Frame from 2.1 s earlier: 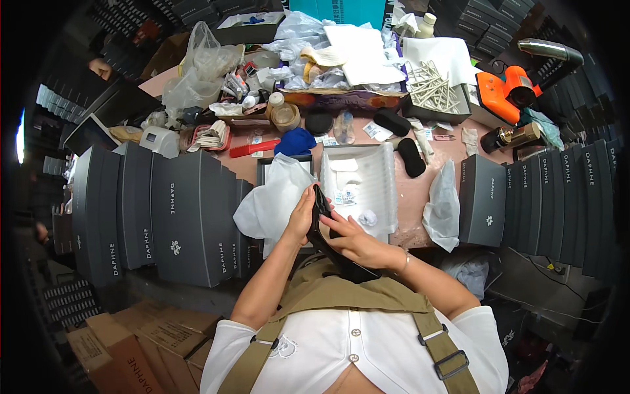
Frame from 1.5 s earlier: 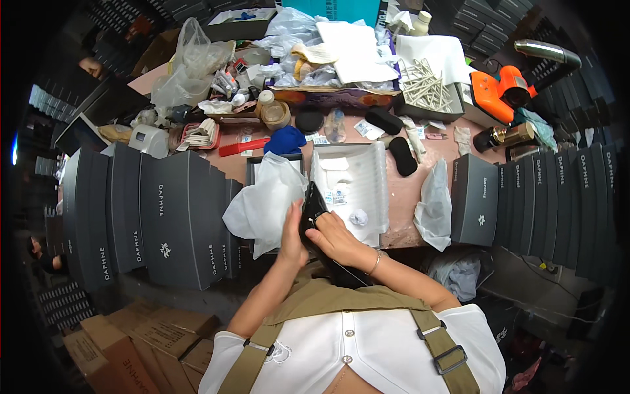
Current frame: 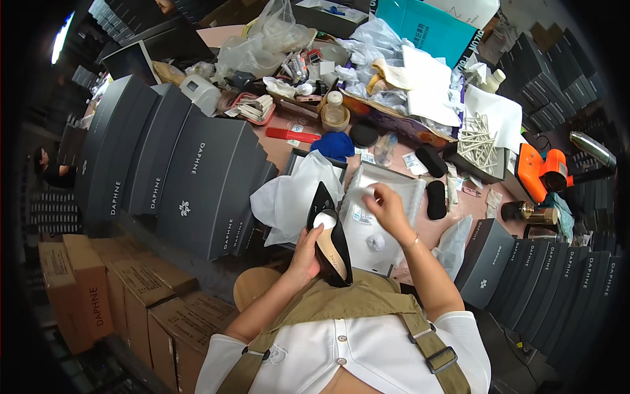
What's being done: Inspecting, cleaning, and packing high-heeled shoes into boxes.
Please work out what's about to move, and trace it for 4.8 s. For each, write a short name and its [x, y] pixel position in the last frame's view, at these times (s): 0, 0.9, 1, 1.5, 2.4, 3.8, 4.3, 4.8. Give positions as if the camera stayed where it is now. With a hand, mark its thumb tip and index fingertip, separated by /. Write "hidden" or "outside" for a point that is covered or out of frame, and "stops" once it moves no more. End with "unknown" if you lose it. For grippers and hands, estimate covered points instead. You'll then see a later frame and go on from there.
black patent high-heeled shoe: [330, 238] [354, 237] [354, 234] [358, 240] [382, 248] [394, 209] stops
black patent high-heeled shoe: hidden hidden hidden hidden hidden hidden [403, 218] [347, 210]
white fabric shoe bag: [300, 192] [300, 192] [300, 192] [300, 192] [300, 192] [314, 229] [285, 160] [320, 187]
crumpled white paper wad: [375, 241] [369, 234] [368, 232] [348, 216] [366, 223] hidden hidden hidden
small white foam insert: [324, 220] [346, 214] [346, 212] [349, 208] [367, 218] hidden hidden hidden
small white foam insert: hidden hidden hidden hidden hidden hidden [387, 191] [339, 189]
white shoe support stick: hidden hidden hidden hidden hidden hidden [415, 223] [355, 227]
left hand: [319, 224]/[324, 221] [335, 220]/[337, 216] [332, 216]/[338, 215] [345, 225]/[339, 209] [358, 237]/[354, 221] [277, 195]/[303, 191] [211, 154]/[232, 142] [327, 196]/[352, 202]
right hand: [364, 207]/[363, 198] [369, 242]/[373, 233] [368, 239]/[373, 230] [352, 224]/[353, 216] [363, 229]/[379, 201] [352, 269]/[351, 226] [426, 247]/[426, 224] [364, 252]/[365, 234]

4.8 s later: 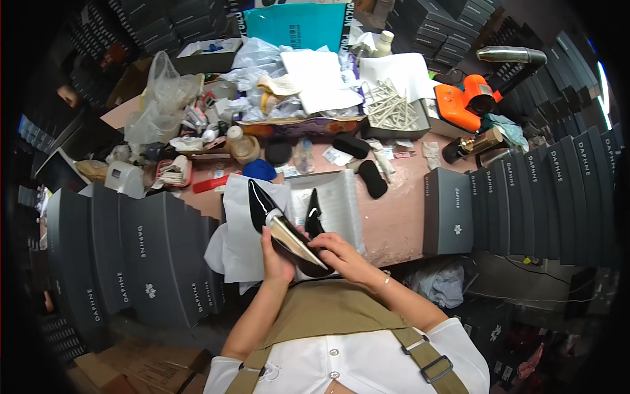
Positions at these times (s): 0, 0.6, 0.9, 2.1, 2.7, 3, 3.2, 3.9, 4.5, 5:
black patent high-heeled shoe: [285, 231] [272, 233] [294, 248] [288, 254] [296, 252] [308, 267] [304, 265] [307, 271] [305, 266] [304, 263]
crumpled white paper wad: hidden [265, 215] [278, 229] [327, 205] [327, 205] [327, 205] [327, 205] [327, 205] [327, 205] hidden
small white foam insert: [274, 215] [266, 208] [280, 205] [327, 192] [327, 192] [327, 192] [327, 192] [327, 192] [327, 192] [318, 205]
white shoe support stick: [298, 243] [380, 104] hidden hidden hidden hidden hidden hidden hidden hidden
left hand: [262, 227]/[289, 221] [242, 219]/[279, 217] [261, 234]/[292, 225] [261, 242]/[292, 241] [263, 237]/[286, 232] [271, 216]/[289, 222] [263, 221]/[281, 227] [269, 222]/[288, 223] [269, 216]/[287, 214] [279, 250]/[300, 247]
right hand: [317, 262]/[311, 245] [373, 129]/[378, 117] [282, 238]/[290, 225] [316, 246]/[315, 235] [273, 250]/[280, 249] [280, 258]/[289, 255] [274, 259]/[283, 258] [286, 249]/[293, 245] [283, 254]/[287, 246] [310, 221]/[309, 212]

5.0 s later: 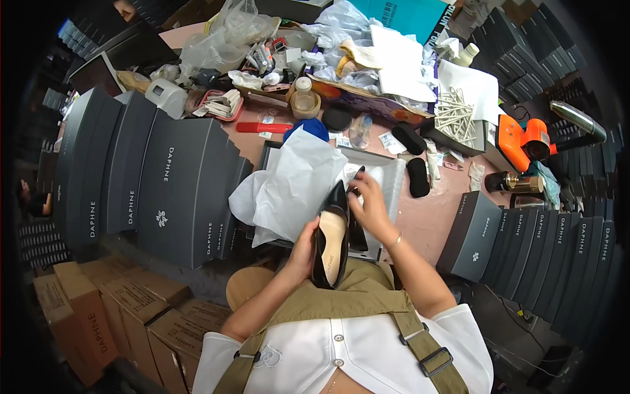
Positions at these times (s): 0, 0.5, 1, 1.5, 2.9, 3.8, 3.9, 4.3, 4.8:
black patent high-heeled shoe: [332, 236] [308, 224] [338, 234] [325, 227] [332, 223] [353, 235] [357, 237] [358, 218] [323, 266]
crumpled white paper wad: hidden hidden hidden hidden [370, 180] [345, 215] [350, 218] hidden hidden
small white foam insert: [363, 184] [349, 195] [333, 207] [319, 208] [326, 207] [350, 206] [354, 210] [356, 198] hidden
left hand: [311, 216]/[334, 219] [295, 208]/[304, 203] [314, 207]/[331, 207] [317, 216]/[321, 210] [324, 209]/[320, 201] [340, 221]/[335, 198] [342, 222]/[337, 197] [343, 225]/[340, 198] [336, 231]/[351, 237]
right hand: [351, 197]/[353, 188] [346, 201]/[351, 201] [329, 225]/[333, 222] [362, 194]/[367, 190] [368, 182]/[374, 172] [351, 218]/[367, 189] [351, 216]/[368, 186] [352, 201]/[376, 169] [344, 246]/[338, 222]

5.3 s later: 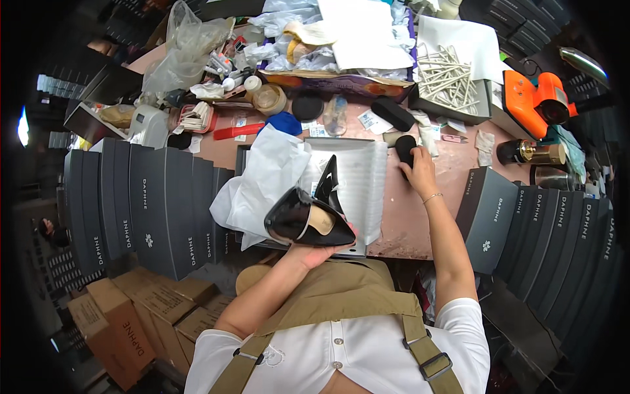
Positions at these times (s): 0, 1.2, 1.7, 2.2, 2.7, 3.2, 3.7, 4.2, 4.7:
black patent high-heeled shoe: [329, 189] [329, 189] [304, 196] [284, 212] [273, 232] [263, 213] [308, 186] [309, 198] [326, 212]
black patent high-heeled shoe: [308, 220] [240, 202] [220, 202] [220, 202] [220, 202] [220, 202] [220, 202] [220, 202] [253, 194]
black cleaning sponge: [406, 152] [335, 227] [297, 238] [355, 236] [302, 251] [339, 231] [408, 191] stops
left hand: [320, 210]/[339, 214] [263, 201]/[279, 201] [289, 218]/[314, 225] [276, 202]/[290, 197] [274, 197]/[287, 201] [282, 192]/[296, 199] [312, 211]/[328, 207] [295, 230]/[301, 214] [264, 195]/[247, 190]
right hand: [407, 160]/[416, 148] [327, 233]/[327, 219] [302, 238]/[305, 224] [349, 249]/[347, 231] [301, 253]/[293, 248] [353, 239]/[345, 231] [314, 243]/[317, 192] [311, 237]/[310, 209] [330, 255]/[309, 226]

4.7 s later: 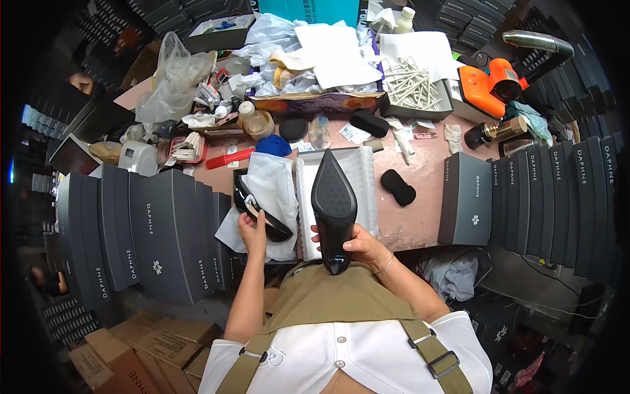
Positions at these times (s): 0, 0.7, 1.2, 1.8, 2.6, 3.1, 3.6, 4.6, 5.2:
black patent high-heeled shoe: [334, 211] [318, 217] [339, 219] [340, 223] [320, 196] [320, 196] [320, 196] [322, 200] [299, 201]
black patent high-heeled shoe: [257, 210] [263, 230] [297, 225] [300, 232] [295, 229] [262, 211] [251, 213] [251, 221] [251, 221]
black cleaning sponge: [398, 187] [398, 187] [398, 187] [398, 187] [392, 183] [288, 233] [315, 231] [373, 224] [308, 226]
left hand: [264, 214]/[246, 212] [274, 229]/[297, 228] [310, 222]/[322, 226] [311, 219]/[321, 219] [309, 262]/[313, 239] [273, 215]/[286, 211] [260, 229]/[275, 196] [329, 211]/[321, 200] [291, 213]/[292, 190]
right hand: [345, 246]/[318, 227] [338, 231]/[314, 222] [357, 223]/[327, 222] [354, 207]/[323, 217] [390, 192]/[396, 175] [314, 248]/[294, 237] [326, 244]/[310, 233] [376, 225]/[373, 213] [328, 238]/[315, 223]

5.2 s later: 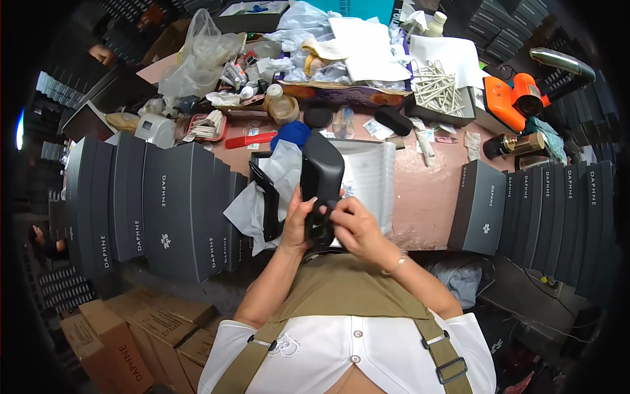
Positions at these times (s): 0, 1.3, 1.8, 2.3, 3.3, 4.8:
black patent high-heeled shoe: [321, 187] [351, 195] [363, 196] [346, 197] [349, 219] hidden
white fabric shoe bag: [279, 180] [279, 180] [279, 180] [287, 185] [267, 196] [371, 158]
black cleaning sponge: [328, 214] [413, 179] stops
small white foam insert: hidden hidden [369, 176] [345, 183] hidden hidden
left hand: [311, 199]/[313, 177] [322, 228]/[323, 193] [347, 230]/[339, 203] [284, 150]/[273, 148] [267, 143]/[257, 149] [376, 232]/[389, 217]
right hand: [345, 228]/[334, 211] [356, 224]/[346, 203] [373, 222]/[380, 195] [357, 213]/[362, 194] [429, 253]/[386, 240] [382, 205]/[381, 187]

